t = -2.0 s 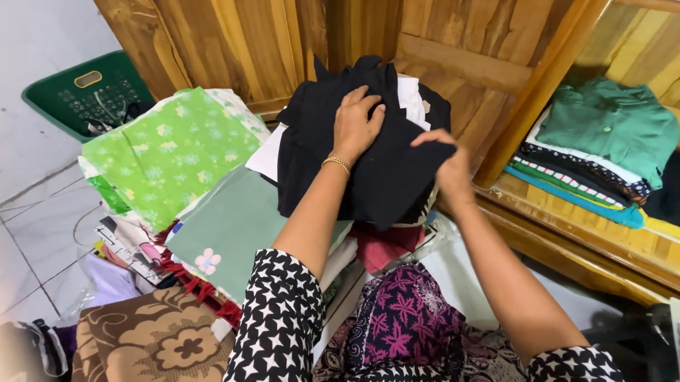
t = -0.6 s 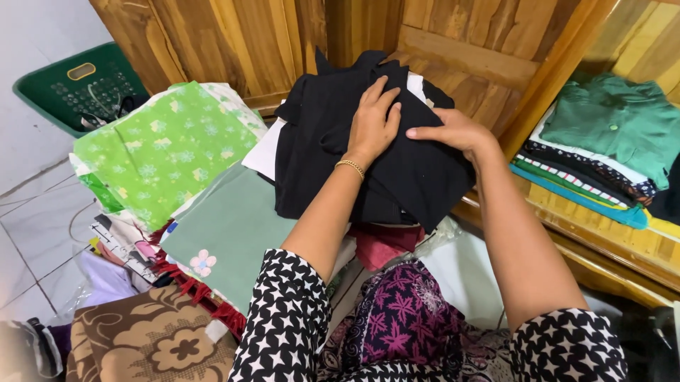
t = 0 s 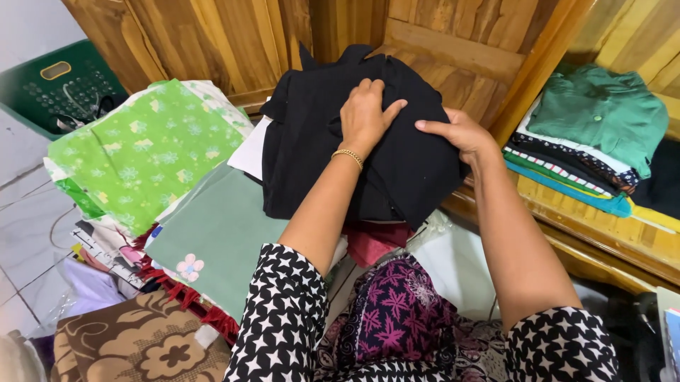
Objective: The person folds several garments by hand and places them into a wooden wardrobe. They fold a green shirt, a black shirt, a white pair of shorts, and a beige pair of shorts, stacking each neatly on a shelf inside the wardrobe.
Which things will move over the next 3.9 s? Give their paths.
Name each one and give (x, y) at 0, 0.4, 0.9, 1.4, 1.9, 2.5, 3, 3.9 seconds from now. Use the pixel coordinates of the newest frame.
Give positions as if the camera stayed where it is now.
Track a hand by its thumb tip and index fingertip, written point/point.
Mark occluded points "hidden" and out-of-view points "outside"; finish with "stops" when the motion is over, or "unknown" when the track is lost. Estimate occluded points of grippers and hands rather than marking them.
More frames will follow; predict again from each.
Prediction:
small folded black shirt: (416, 149) (433, 148) (488, 130) (514, 147) (549, 162) (557, 178) (576, 167) (625, 132)
left hand: (403, 107)/(383, 92) (423, 85)/(410, 84) (450, 72)/(429, 99) (486, 117)/(491, 97) (520, 164)/(513, 142) (523, 166)/(526, 144) (541, 154)/(543, 133) (588, 115)/(586, 92)
right hand: (414, 125)/(416, 111) (440, 121)/(437, 112) (520, 104)/(526, 94) (545, 131)/(554, 113) (570, 138)/(590, 129) (575, 171)/(594, 147) (601, 150)/(621, 141) (660, 108)/(677, 108)

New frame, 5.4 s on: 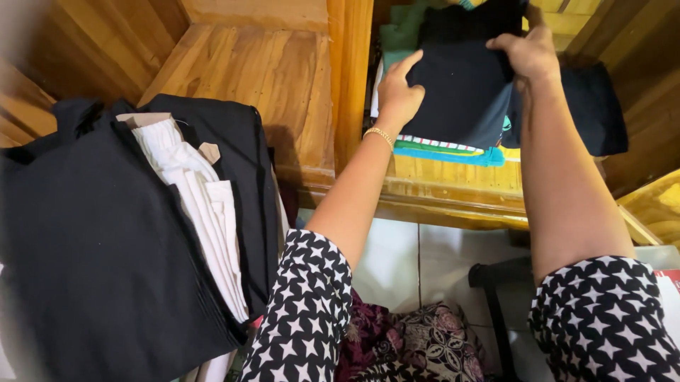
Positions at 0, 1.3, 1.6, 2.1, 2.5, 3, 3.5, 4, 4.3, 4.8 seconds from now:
small folded black shirt: (463, 80) (453, 71) (449, 64) (438, 56) stops
left hand: (413, 90)/(423, 52) (418, 82)/(429, 62) (409, 88)/(416, 63) (478, 111)/(463, 60) (445, 128)/(454, 77) (406, 109)/(455, 76) (448, 151)/(470, 79) (448, 159)/(464, 94) (447, 157)/(463, 100) (440, 157)/(454, 100)
right hand: (489, 41)/(512, 3) (473, 62)/(475, 34) (473, 42)/(482, 15) (470, 56)/(471, 38) (478, 66)/(478, 47) (502, 92)/(494, 82) (490, 112)/(487, 92) (462, 84)/(456, 71) (472, 93)/(472, 75) (488, 103)/(490, 92)

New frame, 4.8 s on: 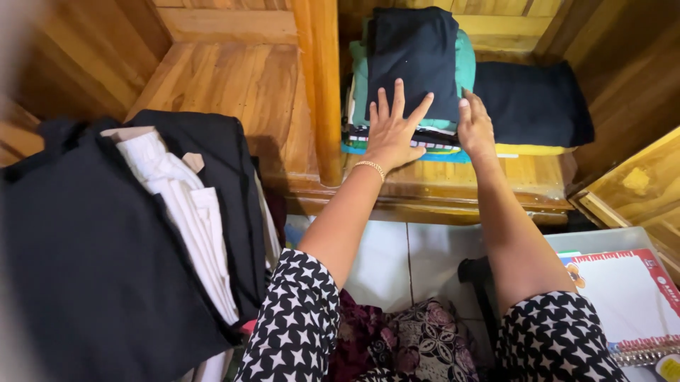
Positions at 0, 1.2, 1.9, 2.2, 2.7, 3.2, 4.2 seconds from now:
left hand: (421, 151)/(430, 96) (370, 184)/(380, 128) (298, 194)/(292, 137) (262, 189)/(243, 141) (194, 192)/(125, 161) (140, 203)/(128, 193) (131, 203)/(106, 180)
right hand: (463, 98)/(465, 87) (420, 113)/(426, 87) (335, 139)/(335, 104) (286, 159)/(283, 121) (210, 199)/(188, 181) (201, 199)/(188, 182) (190, 172)/(146, 177)

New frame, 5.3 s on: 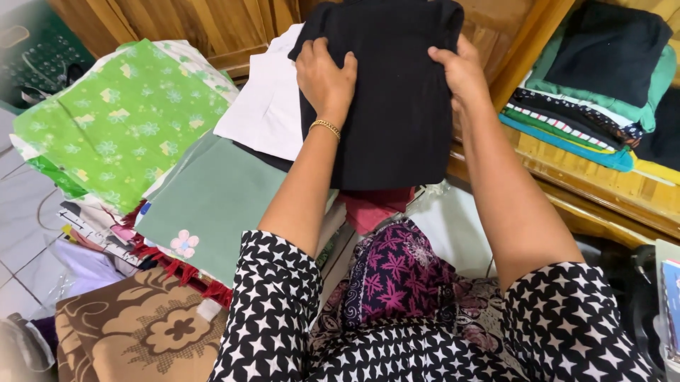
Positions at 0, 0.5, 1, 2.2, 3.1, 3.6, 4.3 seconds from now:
folded black ribbed top: (388, 95) (401, 95) (392, 97) (499, 111) (582, 125) (603, 122) (667, 130)
left hand: (349, 55)/(326, 43) (348, 49)/(342, 46) (347, 50)/(313, 57) (464, 88)/(446, 80) (544, 100)/(542, 77) (561, 92)/(560, 71) (627, 94)/(625, 79)
right hand: (431, 51)/(432, 31) (442, 53)/(447, 35) (433, 73)/(447, 32) (547, 103)/(563, 83) (630, 125)/(650, 102) (655, 125)/(676, 100) outside

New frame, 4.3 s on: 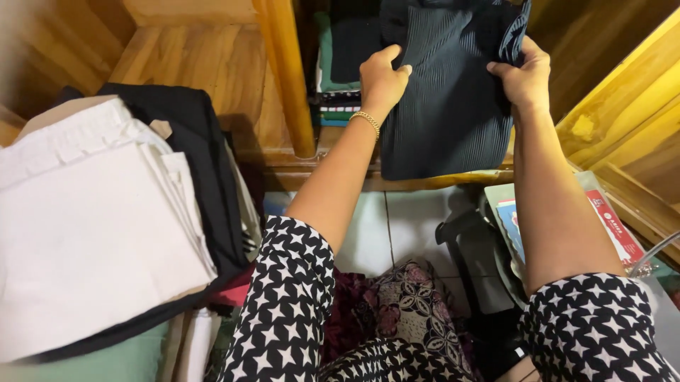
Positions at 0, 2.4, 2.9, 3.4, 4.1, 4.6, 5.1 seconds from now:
folded black ribbed top: (450, 87) (508, 73) (492, 58) stops
right hand: (489, 67)/(495, 45) (520, 62)/(539, 38) (488, 81)/(495, 59) (488, 83)/(491, 71) (490, 88)/(497, 76) (493, 92)/(503, 77) (481, 95)/(490, 75)

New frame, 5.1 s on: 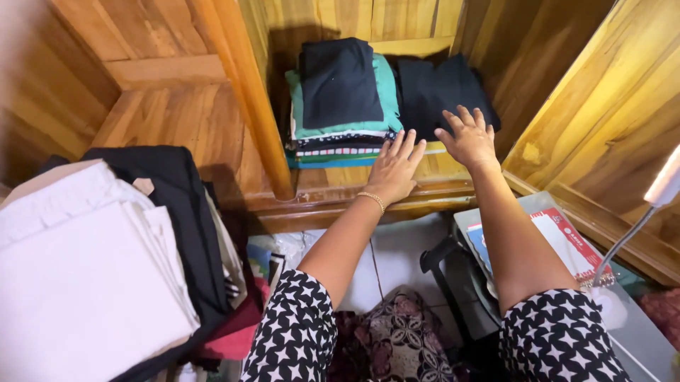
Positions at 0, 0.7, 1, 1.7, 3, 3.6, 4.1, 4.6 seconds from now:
left hand: (414, 184)/(424, 142) (386, 189)/(391, 145) (373, 192)/(377, 148) (346, 199)/(346, 153) (283, 210)/(269, 165) (245, 213)/(220, 167) (197, 217)/(164, 179) (177, 219)/(141, 220)
right hand: (438, 131)/(445, 113) (413, 145)/(418, 123) (401, 149)/(407, 126) (378, 161)/(381, 136) (318, 190)/(314, 161) (273, 210)/(265, 178) (235, 222)/(224, 189) (203, 233)/(188, 203)

